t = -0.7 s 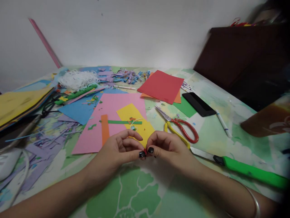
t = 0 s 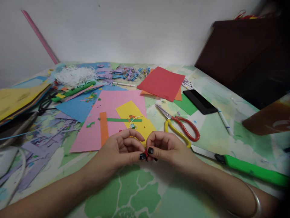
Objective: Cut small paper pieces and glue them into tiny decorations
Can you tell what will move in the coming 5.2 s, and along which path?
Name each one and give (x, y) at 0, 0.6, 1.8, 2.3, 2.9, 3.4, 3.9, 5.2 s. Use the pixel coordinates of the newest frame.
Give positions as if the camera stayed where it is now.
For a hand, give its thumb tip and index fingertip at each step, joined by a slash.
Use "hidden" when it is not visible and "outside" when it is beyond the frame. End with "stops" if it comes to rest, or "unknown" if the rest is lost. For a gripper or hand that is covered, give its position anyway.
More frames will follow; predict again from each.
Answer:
tiny red paper cutout: (146, 154) (145, 153) (145, 151) (143, 148) (144, 147) (147, 136) (146, 132) (159, 140)
pink paper sheet with colored scraps: (112, 115) (112, 115) (112, 115) (112, 115) (112, 115) (112, 115) (113, 115) (109, 110)
left hand: (147, 154)/(142, 141) (146, 153)/(142, 142) (144, 154)/(145, 146) (143, 149)/(139, 139) (142, 148)/(140, 139) (121, 120)/(118, 117) (94, 115)/(86, 115) (83, 111)/(82, 105)
right hand: (143, 152)/(149, 151) (146, 152)/(146, 150) (148, 154)/(148, 153) (142, 155)/(145, 149) (145, 153)/(146, 147) (150, 141)/(151, 137) (146, 137)/(146, 131) (164, 113)/(157, 108)

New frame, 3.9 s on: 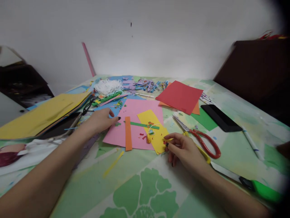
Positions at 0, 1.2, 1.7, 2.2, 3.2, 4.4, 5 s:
tiny red paper cutout: (164, 141) (176, 150) stops
pink paper sheet with colored scraps: (135, 121) (133, 117) (135, 109) (143, 110) (152, 125) stops
green paper rectangle: hidden hidden hidden hidden hidden (113, 91) (147, 107)
left hand: (122, 120)/(115, 119) (115, 116)/(114, 111) (111, 111)/(113, 106) unknown
right hand: (166, 145)/(164, 140) (185, 125)/(177, 120) (194, 120)/(184, 119) (202, 114)/(189, 115) (196, 120)/(191, 128) (191, 129)/(188, 132) (186, 137)/(181, 131)

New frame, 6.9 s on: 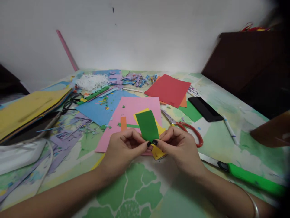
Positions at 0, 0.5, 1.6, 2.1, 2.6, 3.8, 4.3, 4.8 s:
pink paper sheet with colored scraps: (131, 120) (131, 120) (112, 118) stops
green paper rectangle: (148, 126) (152, 132) (171, 115) (155, 127) (151, 126) (152, 129) (150, 128) (151, 128)
left hand: (150, 143)/(144, 146) (148, 141)/(138, 136) (96, 112)/(95, 113) (153, 146)/(149, 155) (147, 142)/(148, 150) (150, 146)/(146, 146) (150, 145)/(144, 146) (150, 144)/(144, 146)
right hand: (155, 141)/(164, 144) (152, 146)/(158, 132) (168, 129)/(175, 116) (155, 144)/(161, 128) (155, 141)/(158, 130) (155, 138)/(153, 143) (149, 150)/(151, 147) (151, 144)/(154, 150)

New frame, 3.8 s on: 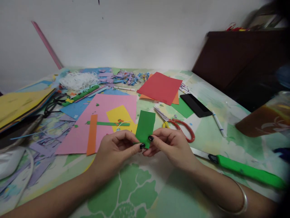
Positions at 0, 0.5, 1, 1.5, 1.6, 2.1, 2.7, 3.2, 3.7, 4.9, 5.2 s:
scissors with yellow and red handles: (171, 122) (171, 122) (171, 122) (171, 122) (171, 122) (171, 122) (171, 122) (171, 124) (171, 122) (156, 143) (155, 144)
green paper rectangle: (145, 128) (143, 127) (143, 126) (146, 128) (146, 129) (144, 128) (143, 127) (135, 122) (133, 118) (134, 112) (131, 113)
left hand: (143, 145)/(139, 146) (143, 144)/(137, 146) (143, 144)/(137, 146) (145, 144)/(133, 137) (145, 144)/(134, 138) (144, 144)/(133, 143) (143, 146)/(139, 140) (136, 139)/(131, 134) (131, 128)/(127, 126) (128, 127)/(124, 125) (128, 128)/(124, 127)
right hand: (147, 136)/(146, 142) (142, 149)/(144, 146) (143, 143)/(147, 149) (145, 143)/(148, 149) (145, 144)/(146, 149) (146, 147)/(144, 151) (146, 146)/(148, 153) (174, 128)/(175, 125) (171, 123)/(176, 115) (151, 158)/(153, 151) (153, 161)/(154, 153)

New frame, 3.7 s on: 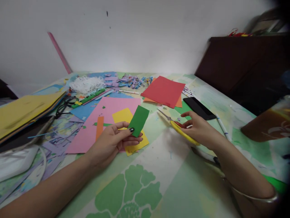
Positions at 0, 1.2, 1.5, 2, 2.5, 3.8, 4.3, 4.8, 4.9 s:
scissors with yellow and red handles: (175, 125) (162, 145) (162, 145) (161, 147) (161, 148) (159, 148) (159, 147) (164, 135) (164, 137)
green paper rectangle: (138, 121) (138, 115) (135, 115) (137, 116) (138, 116) (140, 119) (140, 119) (140, 127) (140, 127)
left hand: (136, 130)/(132, 127) (133, 129)/(129, 127) (133, 129)/(130, 128) (134, 130)/(132, 129) (134, 131)/(132, 130) (135, 133)/(133, 134) (135, 133)/(133, 133) (130, 130)/(127, 125) (128, 129)/(124, 124)
right hand: (174, 126)/(180, 118) (155, 159)/(158, 153) (158, 162)/(158, 155) (158, 163)/(158, 156) (158, 162)/(157, 157) (155, 164)/(161, 161) (155, 161)/(157, 159) (158, 144)/(157, 138) (157, 148)/(157, 141)

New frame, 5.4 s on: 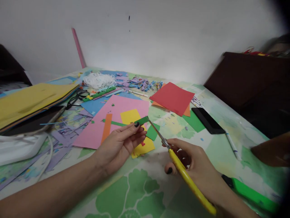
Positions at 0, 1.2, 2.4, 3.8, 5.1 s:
scissors with yellow and red handles: (171, 152) (168, 155) (168, 155) (167, 154) (169, 158)
small green paper snippet: (142, 121) (143, 130) (143, 128) (143, 131) (140, 134)
left hand: (138, 126)/(140, 125) (143, 133)/(144, 133) (139, 131)/(143, 126) (146, 134)/(144, 132) (141, 137)/(144, 134)
right hand: (161, 165)/(167, 159) (157, 172)/(165, 166) (160, 165)/(163, 164) (155, 168)/(159, 143) (161, 170)/(162, 150)

